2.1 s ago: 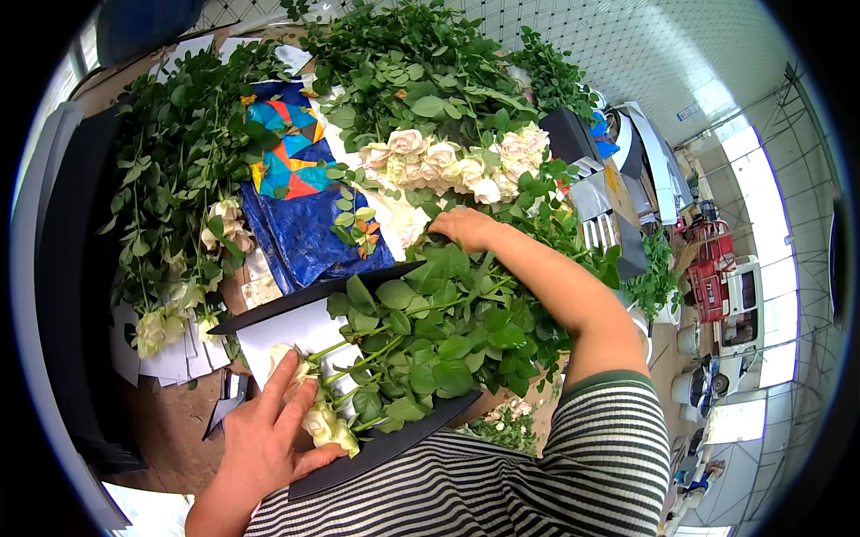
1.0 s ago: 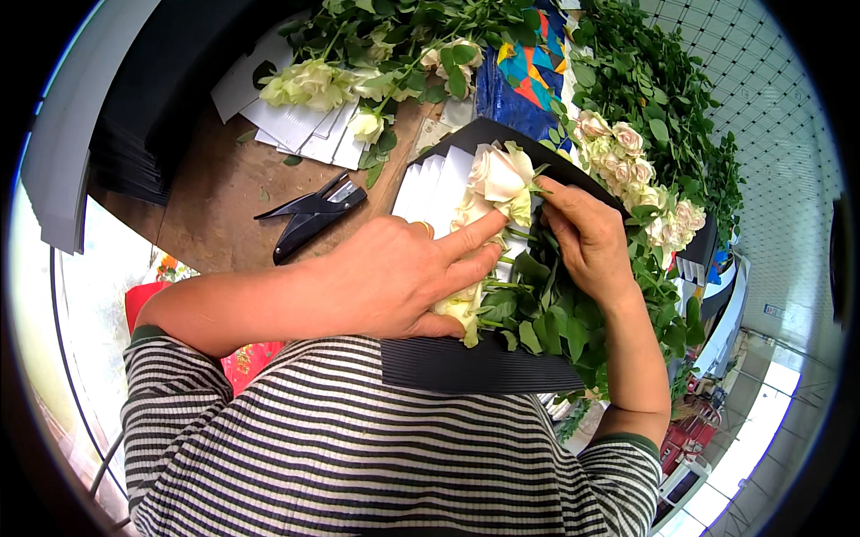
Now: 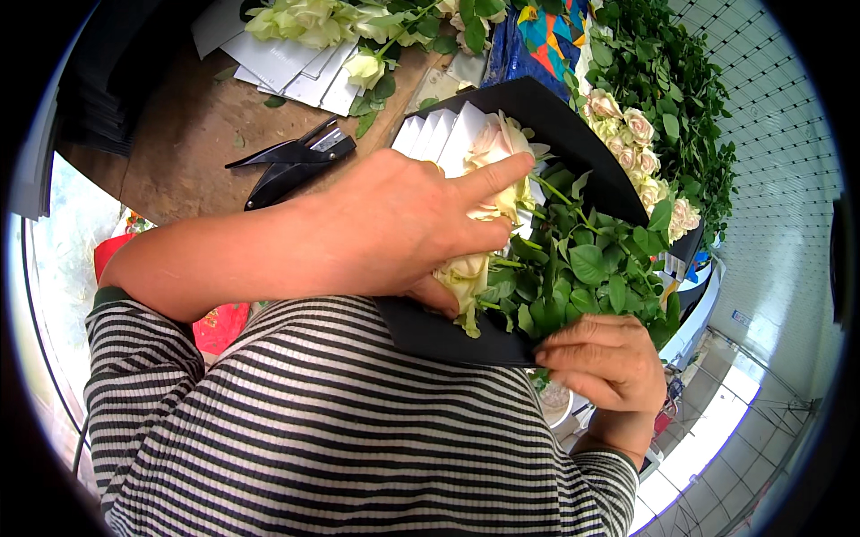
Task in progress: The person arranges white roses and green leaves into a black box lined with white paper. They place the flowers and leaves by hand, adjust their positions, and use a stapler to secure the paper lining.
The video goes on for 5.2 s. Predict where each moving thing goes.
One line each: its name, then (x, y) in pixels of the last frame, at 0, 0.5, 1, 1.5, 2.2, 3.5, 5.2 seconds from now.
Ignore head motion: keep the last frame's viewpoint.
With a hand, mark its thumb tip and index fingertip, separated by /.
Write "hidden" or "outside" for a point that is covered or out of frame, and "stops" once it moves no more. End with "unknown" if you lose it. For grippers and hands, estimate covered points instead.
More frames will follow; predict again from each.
single pale pink rose: (500, 145) (500, 146) (547, 185) hidden hidden hidden hidden
bunch of white roses: (484, 228) (483, 226) (533, 266) hidden (548, 93) stops
black cardboard box of roses: (500, 228) (500, 228) (500, 228) (500, 228) (500, 228) (473, 227) (476, 219)
left hand: (431, 292)/(486, 225) (423, 292)/(495, 223) (390, 282)/(484, 162) (396, 280)/(460, 176) (397, 282)/(463, 178) (443, 194)/(434, 178) (442, 144)/(435, 169)
right hand: (549, 401)/(545, 348) (507, 311)/(550, 200) (575, 305)/(605, 238) unknown

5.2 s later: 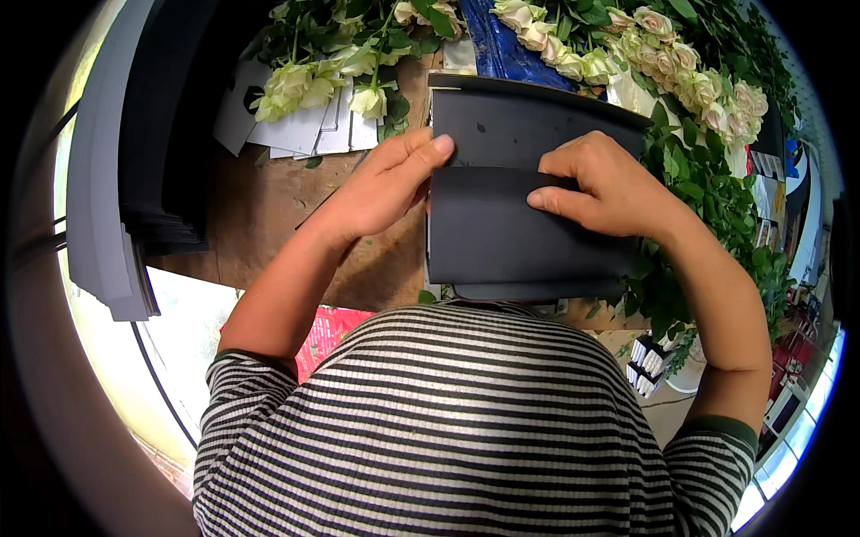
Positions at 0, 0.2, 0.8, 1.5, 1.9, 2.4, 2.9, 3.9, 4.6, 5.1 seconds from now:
black plier stapler: (343, 194) (343, 194) (349, 200) (355, 207) (373, 217) (410, 187) (362, 128) (365, 138) (389, 265) (338, 136)
left hand: (452, 136)/(467, 160) (470, 171)/(470, 161) (455, 159)/(461, 140) (347, 249)/(342, 187) (369, 261)/(394, 181) (398, 218)/(361, 198) (319, 115)/(356, 76) (350, 149)/(362, 99) (354, 251)/(361, 225) (387, 204)/(397, 140)
right hand: (541, 202)/(563, 193) (538, 200)/(571, 189) (493, 180)/(511, 118) (503, 160)/(524, 83) (512, 159)/(532, 77) (509, 161)/(532, 77) (519, 167)/(541, 79) (527, 161)/(552, 74) (525, 150)/(546, 69) (517, 110)/(515, 75)

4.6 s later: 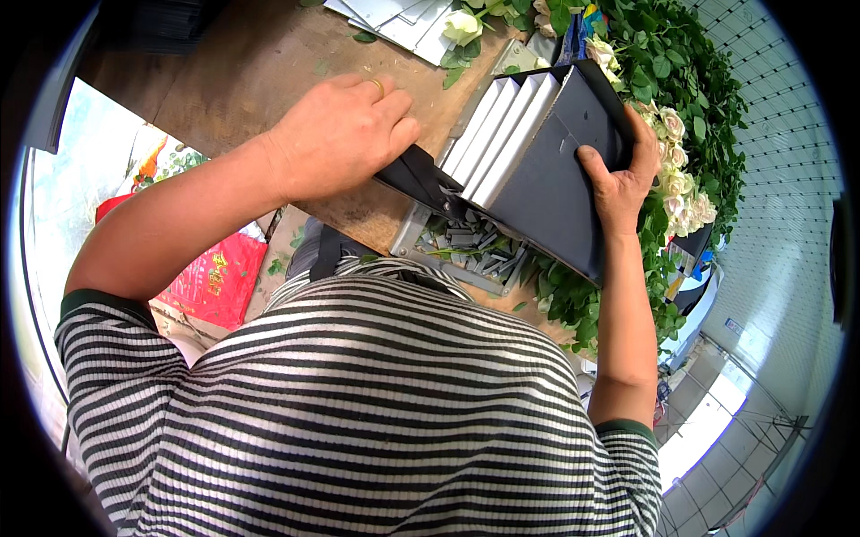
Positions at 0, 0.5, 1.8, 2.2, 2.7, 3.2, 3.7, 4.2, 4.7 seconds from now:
black cardboard box of roses: (544, 168) (571, 170) (585, 186) (586, 187) (589, 190) (652, 233) (619, 207) (595, 191) (692, 224)
black plier stapler: (419, 177) (526, 32) (630, 228) (621, 227) (657, 247) (466, 57) (373, 75) (382, 80) (382, 80)
left hand: (364, 147)/(391, 124) (531, 118)/(534, 76) (550, 234)/(593, 171) (553, 238)/(596, 172) (557, 241)/(604, 176) (534, 101)/(520, 23) (410, 131)/(409, 93) (547, 189)/(510, 123) (692, 292)/(681, 179)
right hand: (574, 147)/(624, 108) (584, 117)/(609, 97) (621, 256)/(626, 217) (609, 252)/(619, 221) (652, 264)/(661, 237) (584, 293)/(623, 246) (559, 268)/(568, 269) (591, 295)/(558, 256) (639, 310)/(637, 286)

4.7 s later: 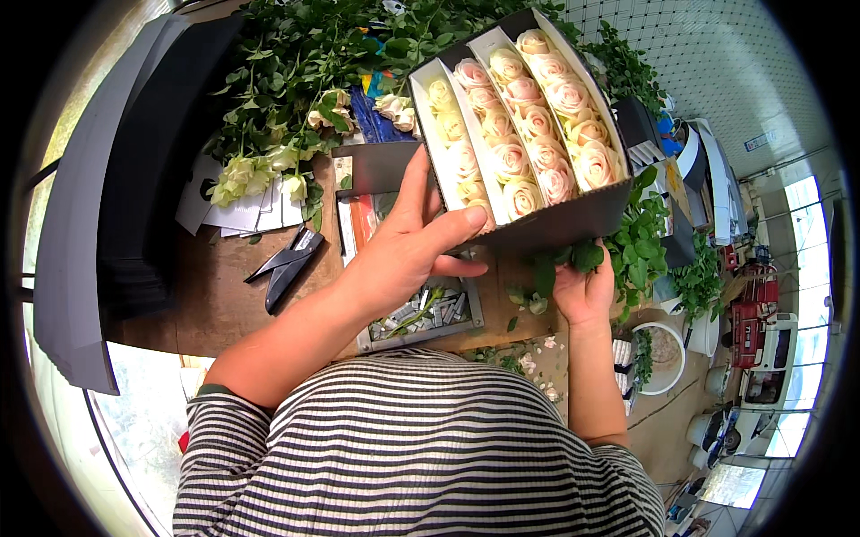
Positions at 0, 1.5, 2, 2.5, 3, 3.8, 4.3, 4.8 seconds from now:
black cardboard box of roses: (521, 141) (678, 201) (660, 122) stops
black corrugated cardboard sheet: hidden hidden hidden hidden hidden (131, 88) (483, 179) (456, 156)
left hand: (484, 206)/(439, 141) (633, 216)/(647, 179) (641, 149)/(629, 128) (690, 246)/(691, 244) (649, 307)/(651, 303) (98, 185)/(89, 181) (87, 163)/(214, 5) (418, 243)/(423, 219)
right hand: (599, 237)/(578, 222) (728, 184)/(712, 177) (680, 128)/(686, 126) (671, 143)/(673, 130) (605, 170)/(585, 122) (305, 149)/(297, 74) (537, 179)/(531, 165) (535, 227)/(517, 224)

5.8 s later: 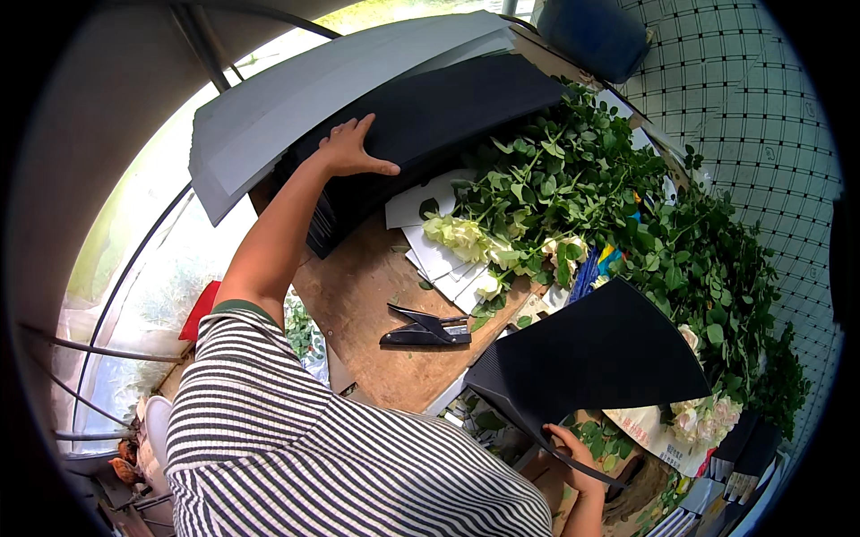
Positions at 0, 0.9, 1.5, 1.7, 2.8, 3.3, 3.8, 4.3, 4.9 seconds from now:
black corrugated cardboard sheet: (578, 369) (512, 440) stops
long white cardboard strip: hidden (448, 82) (756, 335) (668, 371) (602, 350) (585, 358) (595, 337) (576, 238) (585, 291)
left hand: (397, 164)/(377, 107) (372, 167)/(424, 77) (680, 386)/(720, 311) (645, 378)/(616, 383) (466, 418)/(469, 401) (464, 409)/(469, 386) (517, 395)/(543, 372) (523, 387)/(544, 364) (527, 388)/(548, 362)
right hand: (549, 455)/(550, 427) (713, 451)/(726, 412) (803, 377)/(799, 353) (677, 392)/(664, 373) (508, 420)/(507, 422) (504, 418)/(528, 405) (478, 421)/(499, 377) (720, 392)/(718, 380) unknown

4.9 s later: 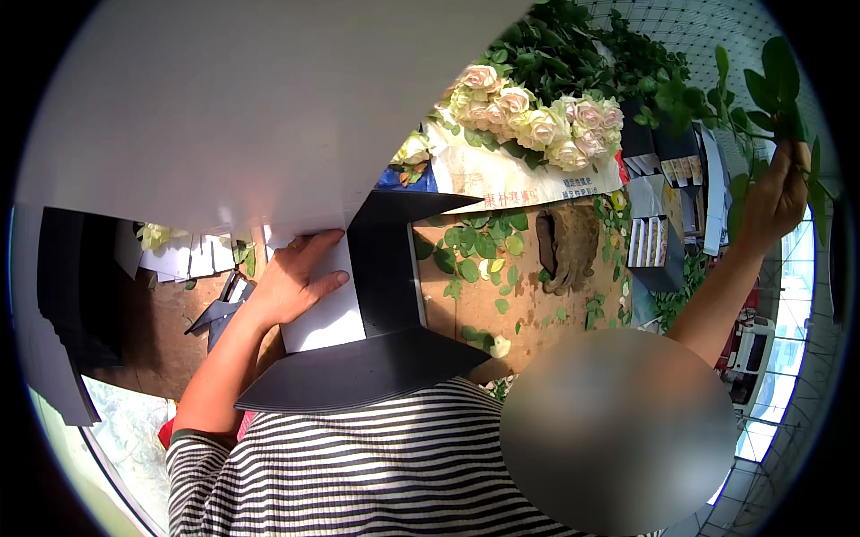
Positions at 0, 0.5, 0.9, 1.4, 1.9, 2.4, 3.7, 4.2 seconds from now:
long white cardboard strip: (269, 154) (292, 225) (263, 235) stops
white rose with leafy stem: (779, 128) (366, 334) (354, 333) (353, 339) (352, 338) (348, 341) (350, 337) (351, 335)
pale rose with leafy stem: hidden hidden hidden (578, 131) (593, 116) (593, 130) hidden hidden
left hand: (342, 276)/(338, 232) (339, 297)/(346, 289) (324, 353)/(322, 336) (320, 357)/(321, 342) (317, 355)/(320, 341) (318, 359)/(322, 344) (322, 349)/(324, 337) (319, 340)/(322, 333)
right hand: (776, 145)/(777, 121) (412, 320)/(384, 314) (517, 235)/(480, 189) (582, 101)/(592, 95) (604, 56)/(613, 61) (593, 108)/(600, 106) outside unknown

